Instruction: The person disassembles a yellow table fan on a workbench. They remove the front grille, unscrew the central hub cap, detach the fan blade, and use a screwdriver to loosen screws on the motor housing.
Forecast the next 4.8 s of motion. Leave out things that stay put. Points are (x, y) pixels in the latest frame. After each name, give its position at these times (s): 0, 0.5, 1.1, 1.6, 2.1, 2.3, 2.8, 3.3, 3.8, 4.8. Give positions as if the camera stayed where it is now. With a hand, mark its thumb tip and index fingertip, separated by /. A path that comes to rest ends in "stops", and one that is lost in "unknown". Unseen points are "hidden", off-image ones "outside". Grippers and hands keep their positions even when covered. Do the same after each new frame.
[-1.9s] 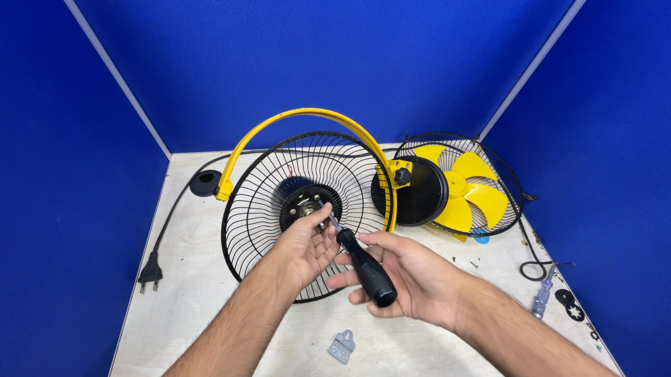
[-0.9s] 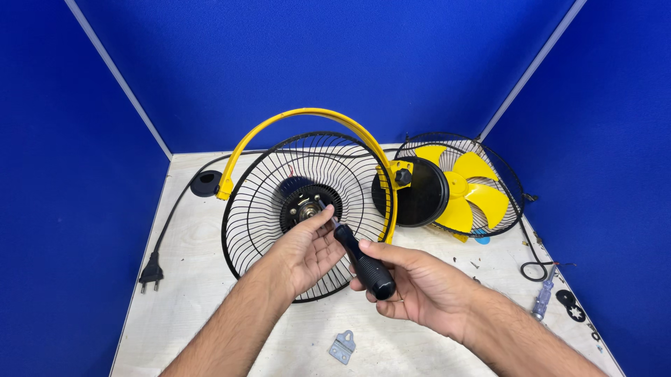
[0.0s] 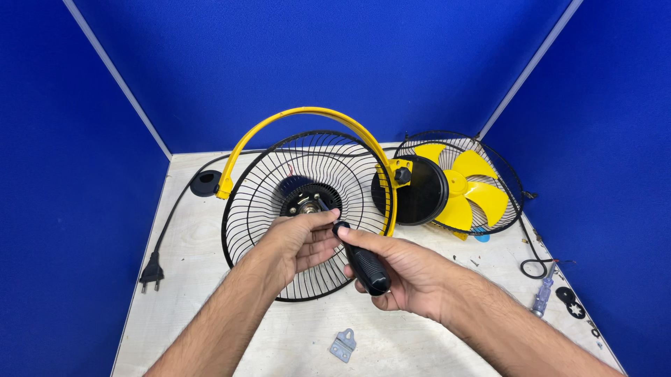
black-handled screwdriver: (355, 251) (361, 248) (356, 246) (354, 244) (354, 246) (354, 245) (355, 237) (353, 244) (357, 243) (352, 249)
right hand: (346, 228)/(349, 256) (343, 222)/(342, 244) (341, 217)/(339, 245) (340, 216)/(338, 241) (339, 217)/(338, 240) (340, 215)/(337, 243) (343, 211)/(336, 237) (344, 213)/(336, 242) (345, 214)/(339, 243) (344, 220)/(334, 246)

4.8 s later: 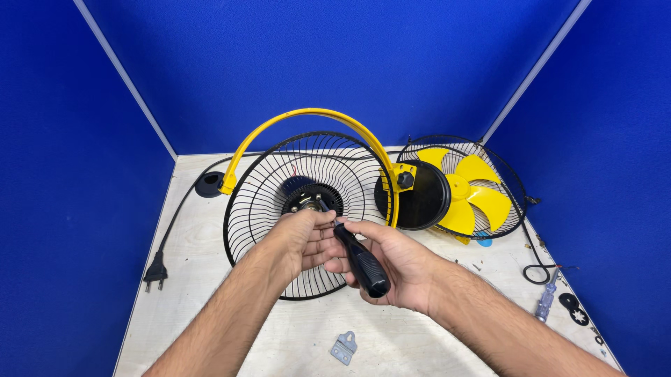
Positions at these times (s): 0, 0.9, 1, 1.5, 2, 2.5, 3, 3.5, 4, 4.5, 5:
black-handled screwdriver: (354, 252) (367, 254) (367, 255) (368, 255) (369, 255) (374, 259) (395, 240) (409, 236) (489, 237) (474, 272) (476, 272)
small silver screw: (318, 197) (318, 197) (318, 197) (318, 196) (317, 196) (320, 198) (347, 211) (380, 225) (412, 246) (436, 261) (454, 273)
left hand: (330, 214)/(341, 226) (312, 205)/(305, 200) (314, 205)/(307, 199) (317, 206)/(316, 197) (318, 204)/(314, 197) (320, 207)/(313, 200) (341, 201)/(343, 203) (374, 231)/(378, 226) (316, 215)/(309, 229) (324, 222)/(312, 230) (325, 221)/(317, 235)
right hand: (346, 223)/(336, 249) (353, 235)/(356, 250) (351, 238)/(358, 247) (357, 236)/(352, 252) (360, 233)/(349, 255) (363, 236)/(356, 259) (369, 227)/(379, 240) (384, 224)/(388, 234) (464, 234)/(468, 235) (456, 276)/(456, 275) (458, 274)/(458, 274)

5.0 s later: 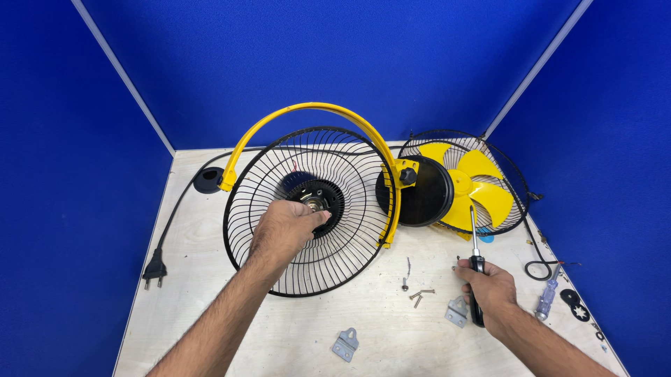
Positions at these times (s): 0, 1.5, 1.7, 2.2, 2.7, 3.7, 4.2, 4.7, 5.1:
black-handled screwdriver: (477, 268) (376, 255) (379, 264) (378, 265) (376, 259) (370, 245) (384, 253) (382, 257) (380, 260)
left hand: (325, 216)/(317, 230) (322, 209)/(332, 218) stops
right hand: (459, 270)/(458, 270) (375, 265)/(375, 250) (376, 261)/(370, 262) (377, 257)/(376, 269) (371, 255)/(365, 264) (374, 259)/(381, 252) (369, 241)/(374, 256) (369, 236)/(361, 264) (360, 246)/(365, 262)

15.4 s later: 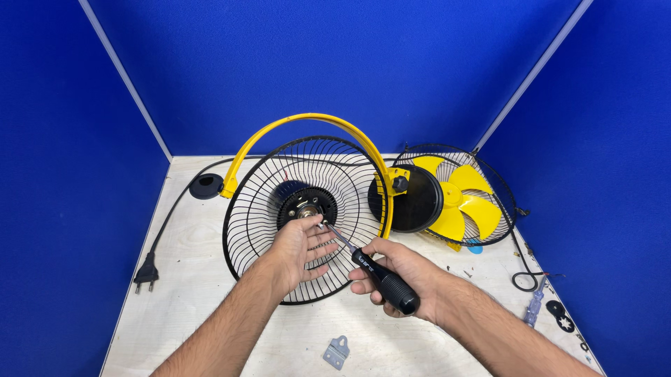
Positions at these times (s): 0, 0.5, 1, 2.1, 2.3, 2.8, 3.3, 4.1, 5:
black-handled screwdriver: (373, 269) (371, 270) (369, 275) (372, 276) (370, 278) (372, 280) (377, 277) (346, 213) (463, 252)
right hand: (365, 250)/(356, 277) (363, 250)/(355, 277) (359, 256)/(356, 280) (362, 257)/(355, 281) (353, 263)/(355, 278) (355, 268)/(357, 280) (364, 265)/(362, 275) (327, 226)/(334, 233) (442, 252)/(444, 258)

